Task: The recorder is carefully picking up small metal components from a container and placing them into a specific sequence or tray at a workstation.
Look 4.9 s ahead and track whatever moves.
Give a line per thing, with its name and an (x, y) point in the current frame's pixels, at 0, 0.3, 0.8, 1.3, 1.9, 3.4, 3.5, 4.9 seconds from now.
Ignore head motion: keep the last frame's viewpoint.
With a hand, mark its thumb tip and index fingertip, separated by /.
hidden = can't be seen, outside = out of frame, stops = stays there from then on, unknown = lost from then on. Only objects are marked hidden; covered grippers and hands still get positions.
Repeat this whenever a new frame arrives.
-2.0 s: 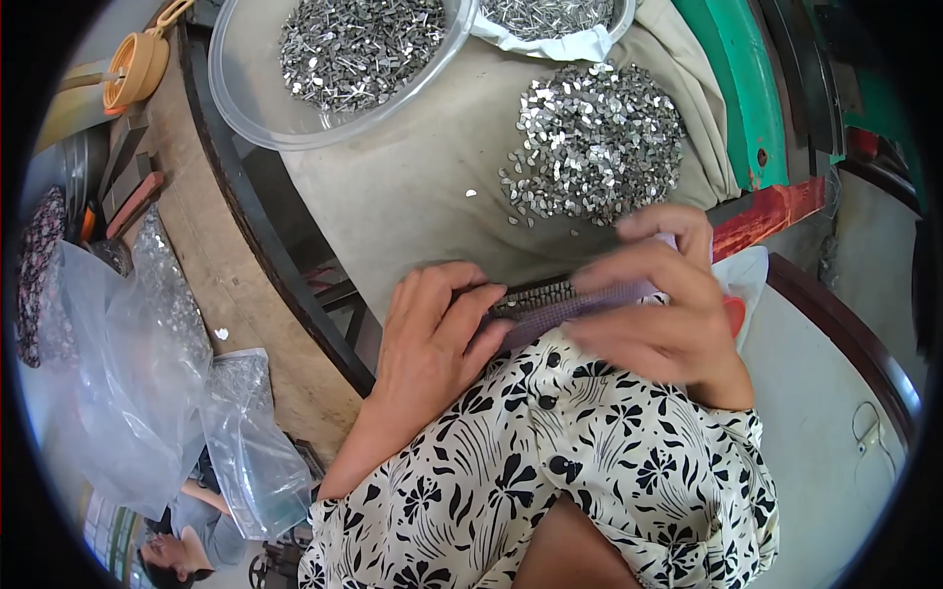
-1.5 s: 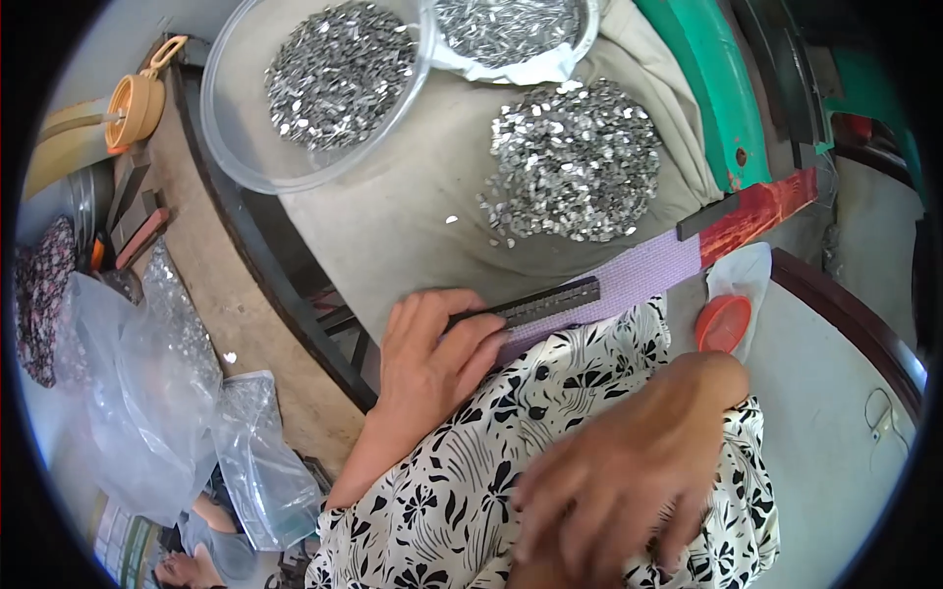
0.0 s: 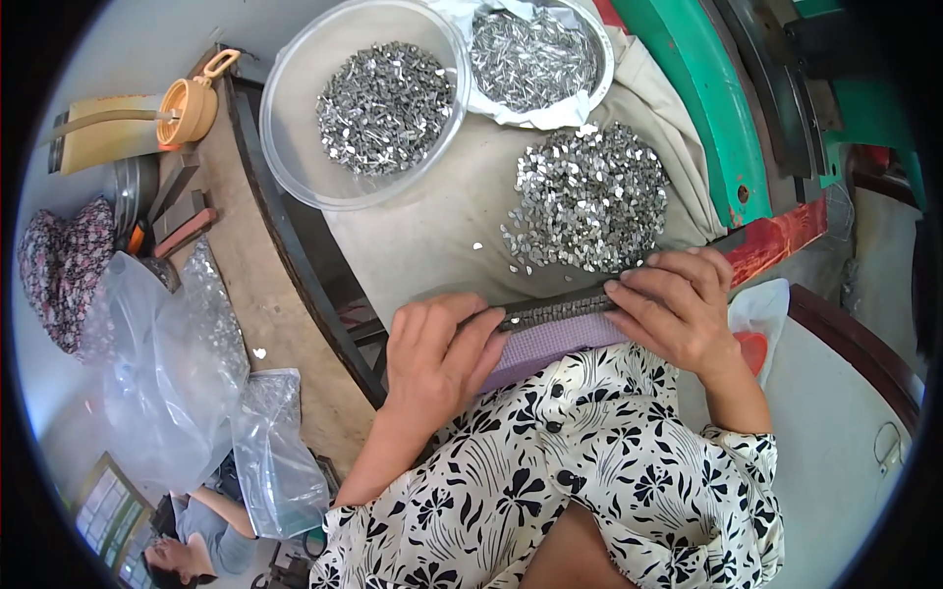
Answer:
small bunch of thin metal pins: hidden hidden hidden hidden (504, 85) (527, 22) (526, 20) (528, 47)
left hand: (493, 342)/(492, 317) (502, 335)/(497, 306) (511, 325)/(504, 313) (431, 276)/(440, 182) (429, 235)/(422, 145) (514, 36)/(504, 32) (511, 35)/(501, 30) (511, 62)/(504, 51)
right hand: (615, 319)/(614, 292) (628, 291)/(630, 262) (546, 103)/(537, 85) (506, 93)/(495, 83) (509, 86)/(507, 75) (529, 12)/(510, 35) (526, 18)/(512, 37) (538, 36)/(527, 54)

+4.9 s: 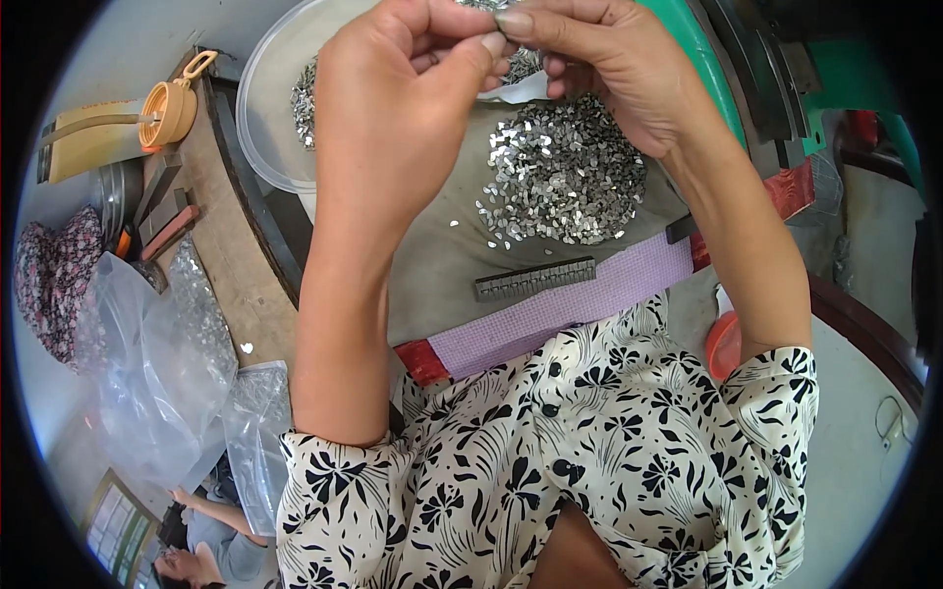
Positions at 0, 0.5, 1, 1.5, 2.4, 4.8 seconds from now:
small bunch of thin metal pins: (498, 25) (529, 52) (526, 162) (521, 252) (519, 242) (469, 293)
left hand: (481, 39)/(474, 30) (486, 96)/(479, 87) (469, 311)/(455, 282) (473, 325)/(461, 297) outside/(574, 570) unknown
right hand: (508, 14)/(499, 34) (536, 54)/(528, 64) (544, 267)/(546, 257) (544, 262)/(536, 250) (544, 247)/(536, 237) (485, 302)/(492, 284)

